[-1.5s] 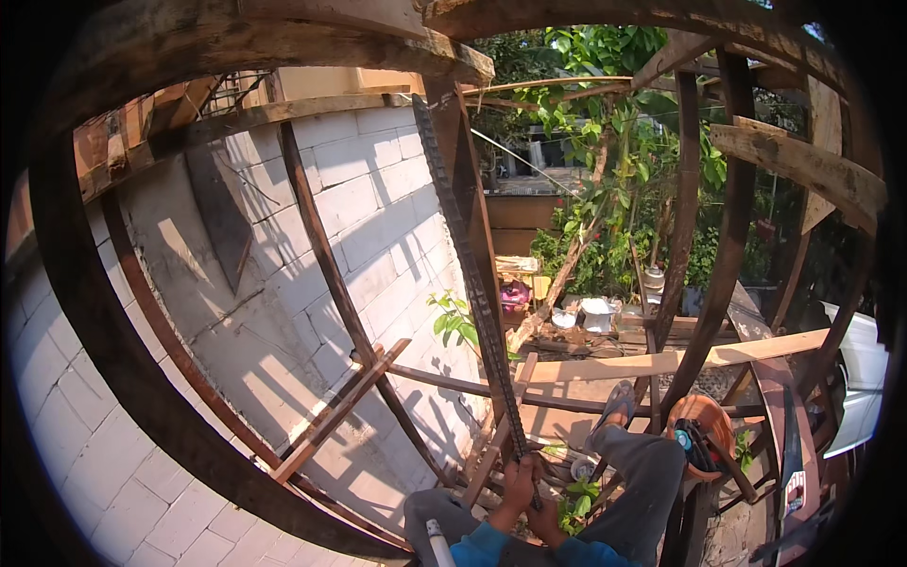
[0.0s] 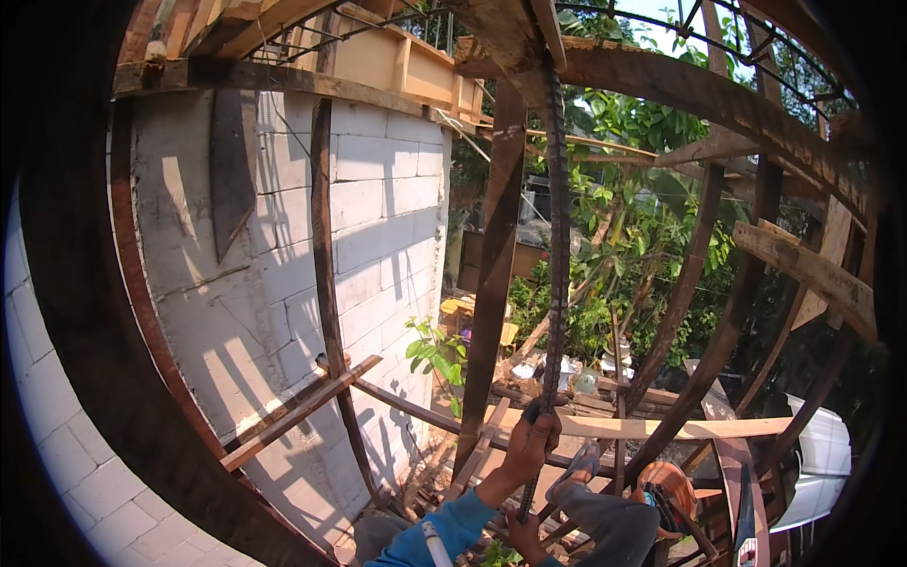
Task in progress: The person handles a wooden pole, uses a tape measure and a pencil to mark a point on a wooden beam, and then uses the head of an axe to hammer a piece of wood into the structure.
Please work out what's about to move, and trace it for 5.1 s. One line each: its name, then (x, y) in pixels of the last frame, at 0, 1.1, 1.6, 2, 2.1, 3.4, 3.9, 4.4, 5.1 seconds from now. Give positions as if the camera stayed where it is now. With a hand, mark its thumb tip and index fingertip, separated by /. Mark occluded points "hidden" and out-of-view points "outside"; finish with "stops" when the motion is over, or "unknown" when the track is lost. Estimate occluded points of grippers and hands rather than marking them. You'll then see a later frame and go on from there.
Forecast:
ribbed steel crowbar: (557, 305) (496, 344) (442, 387) (520, 328) (543, 310) (543, 290) (585, 314) (596, 325) (598, 323)
left hand: (547, 417)/(562, 401) (546, 446)/(560, 428) (539, 422)/(552, 391) (576, 411)/(589, 397) (582, 407)/(595, 394) (569, 387)/(590, 383) (618, 414)/(623, 443) (657, 422)/(670, 450) (669, 421)/(684, 422)
right hand: (508, 508)/(510, 523) (511, 513)/(512, 514) (560, 455)/(565, 456) (551, 474)/(555, 476) (546, 469)/(548, 475) (547, 466)/(548, 474) (593, 507)/(592, 516) (632, 533)/(636, 526) (645, 528)/(645, 531)

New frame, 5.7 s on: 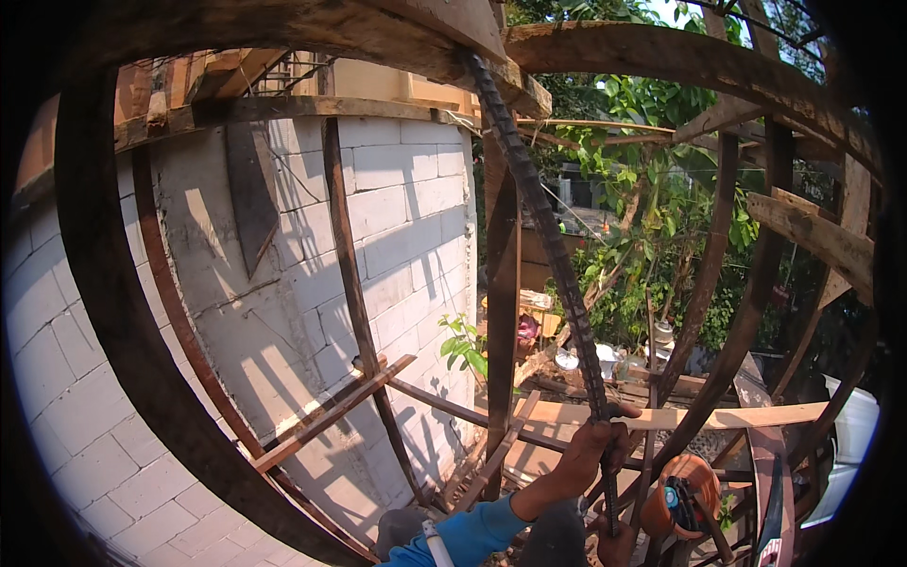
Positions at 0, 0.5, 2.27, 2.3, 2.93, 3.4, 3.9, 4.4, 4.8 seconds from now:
ribbed steel crowbar: (574, 309) (695, 267) (553, 304) (556, 302) (704, 253) (564, 301) (678, 270) (644, 294) (592, 296)
left hand: (600, 420)/(635, 411) (769, 384)/(781, 363) (569, 411)/(603, 405) (569, 411)/(602, 406) (760, 363)/(774, 363) (569, 415)/(606, 408) (715, 383)/(724, 410) (663, 406)/(692, 405) (578, 410)/(602, 408)
right hand: (598, 525)/(607, 527) (780, 496)/(800, 480) (565, 516)/(565, 522) (563, 516)/(563, 522) (764, 486)/(766, 483) (569, 527)/(572, 537) (711, 488)/(715, 490) (650, 521)/(654, 516) (559, 514)/(560, 524)

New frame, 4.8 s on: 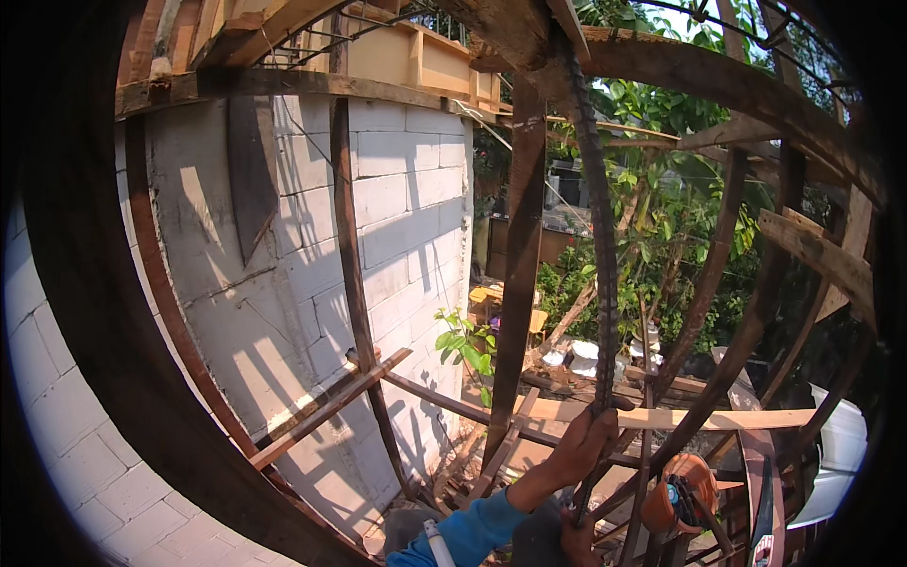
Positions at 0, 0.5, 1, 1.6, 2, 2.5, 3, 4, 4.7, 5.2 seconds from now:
ribbed steel crowbar: (608, 298) (643, 295) (729, 259) (593, 300) (623, 303) (705, 247) (693, 248) (646, 298) (613, 309) (682, 294)
left hand: (610, 410)/(627, 408) (652, 408)/(668, 403) (794, 365)/(797, 348) (627, 410)/(640, 398) (648, 407)/(662, 404) (776, 346)/(777, 348) (769, 340)/(773, 332) (701, 412)/(710, 398) (623, 415)/(628, 407) (581, 260)/(529, 209)
right hand: (566, 511)/(567, 520) (614, 506)/(615, 515) (785, 475)/(786, 476) (587, 511)/(584, 520) (607, 510)/(608, 518) (770, 450)/(775, 448) (765, 436)/(765, 436) (670, 515)/(670, 513) (575, 515)/(576, 531) (707, 503)/(712, 500)

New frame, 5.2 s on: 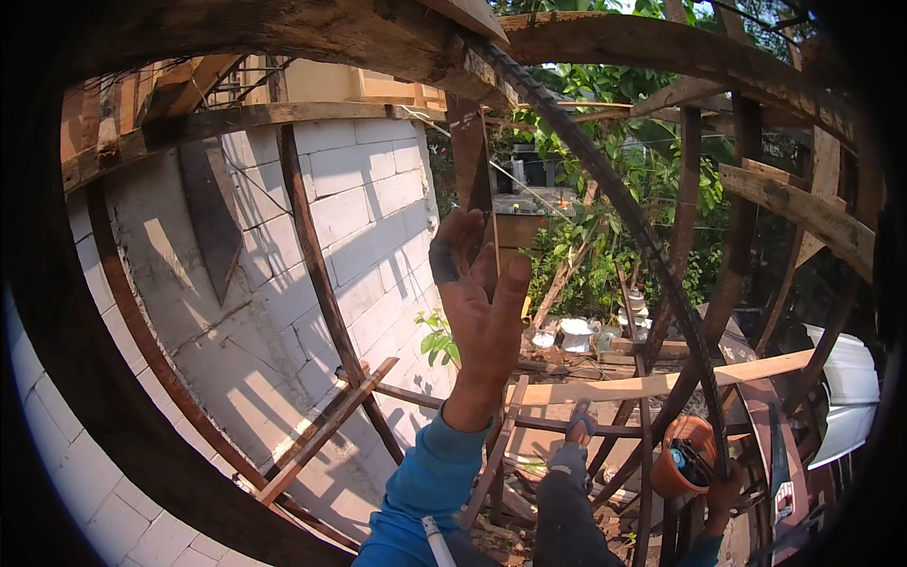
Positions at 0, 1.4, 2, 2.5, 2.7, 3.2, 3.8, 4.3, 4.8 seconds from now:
ribbed steel crowbar: (659, 262) (613, 427) (586, 464) (524, 459) (532, 449) (547, 457) (545, 452) (514, 447) (514, 447)
weathered wooden pole: (298, 28) (298, 28) (298, 28) (298, 28) (298, 28) (298, 28) (298, 28) (298, 28) (266, 52)
left hand: (521, 256)/(466, 213) (359, 152)/(305, 124) (417, 458)/(437, 453) (388, 478)/(398, 478) (431, 456)/(438, 453) (459, 460)/(461, 461) (475, 466)/(477, 479) (448, 507)/(440, 509) (451, 493)/(437, 487)
right hand: (716, 467)/(721, 463) (738, 432)/(741, 448) (649, 449)/(658, 447) (585, 438)/(584, 434) (607, 433)/(604, 428) (617, 441)/(615, 439) (608, 446)/(608, 437) (537, 315)/(545, 276) (472, 146)/(493, 109)

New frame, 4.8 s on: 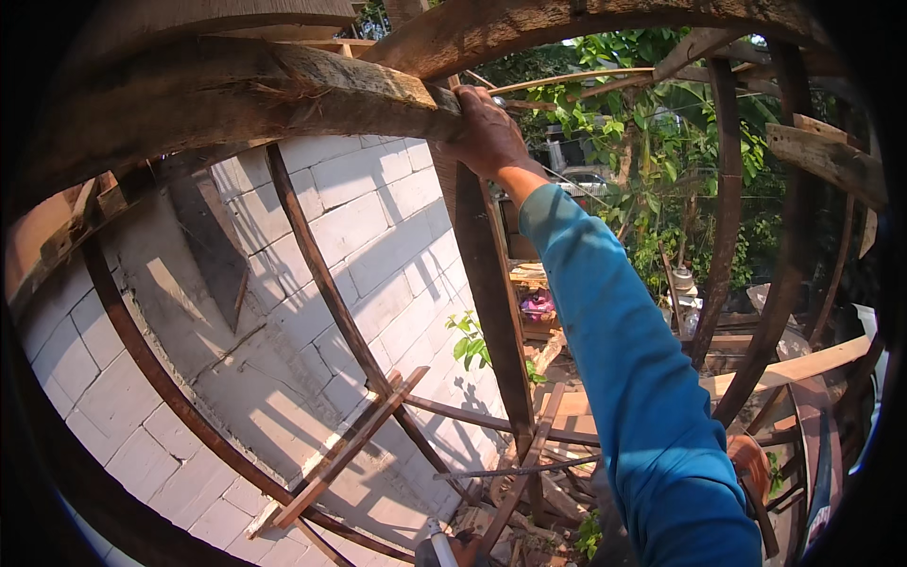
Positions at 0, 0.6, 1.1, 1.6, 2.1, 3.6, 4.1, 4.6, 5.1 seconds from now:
weathered wooden pole: (184, 96) (218, 167) (225, 229) (202, 322) (170, 398) (201, 299) (559, 169) (382, 379) (436, 514)
rough-sawn wooden beam: (595, 11) (595, 11) (711, 88) (720, 124) (686, 132) stops
left hand: (465, 519)/(455, 510) (460, 453)/(422, 418) (382, 212)/(367, 185) (399, 311)/(366, 284) (406, 418)/(369, 380) (638, 539)/(640, 491) (758, 504)/(750, 445) outside/(460, 536) outside
right hand: (437, 142)/(457, 91) (462, 211)/(477, 165) (465, 204)/(464, 198) (534, 180)/(522, 192) (530, 260)/(532, 262) (655, 515)/(664, 455) (695, 533)/(698, 461) outside outside

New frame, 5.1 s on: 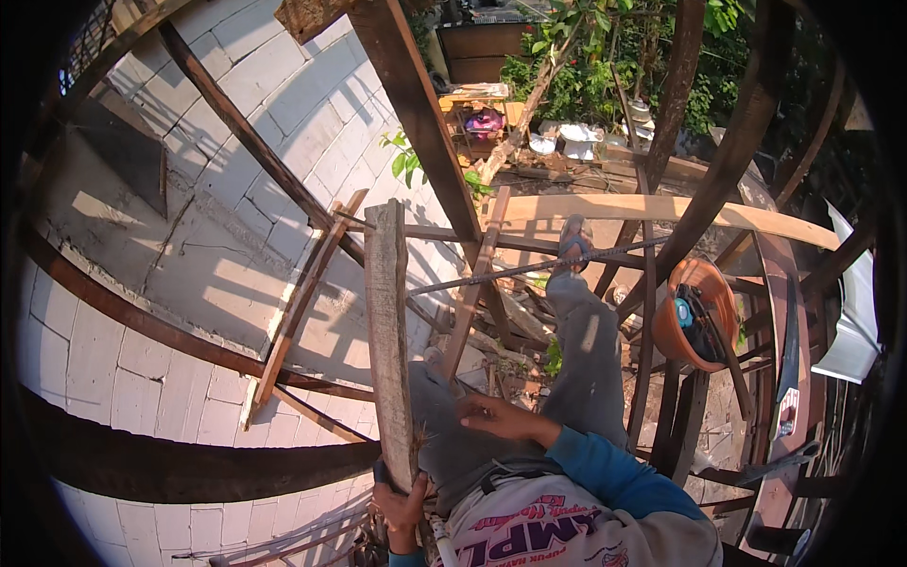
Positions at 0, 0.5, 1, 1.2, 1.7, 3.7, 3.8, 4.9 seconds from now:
weathered wooden pole: (390, 340) (446, 377) (460, 338) (468, 307) (478, 284) stops
wooden-handled hammer: (728, 360) (728, 360) (728, 360) (728, 360) (728, 360) (707, 305) (668, 274) (531, 170)
left hand: (423, 475)/(395, 455) (455, 455)/(422, 451) (459, 411)/(429, 416) (461, 361)/(433, 363) (468, 330)/(444, 326) (473, 320)/(450, 315) (472, 316)/(449, 311) (475, 329)/(453, 323)
right hand: (465, 425)/(455, 406) (454, 409)/(460, 386) (462, 398)/(470, 369) (480, 386)/(481, 366) (620, 352)/(616, 342) (690, 333)/(690, 329) (666, 315)/(666, 312) (532, 198)/(541, 200)

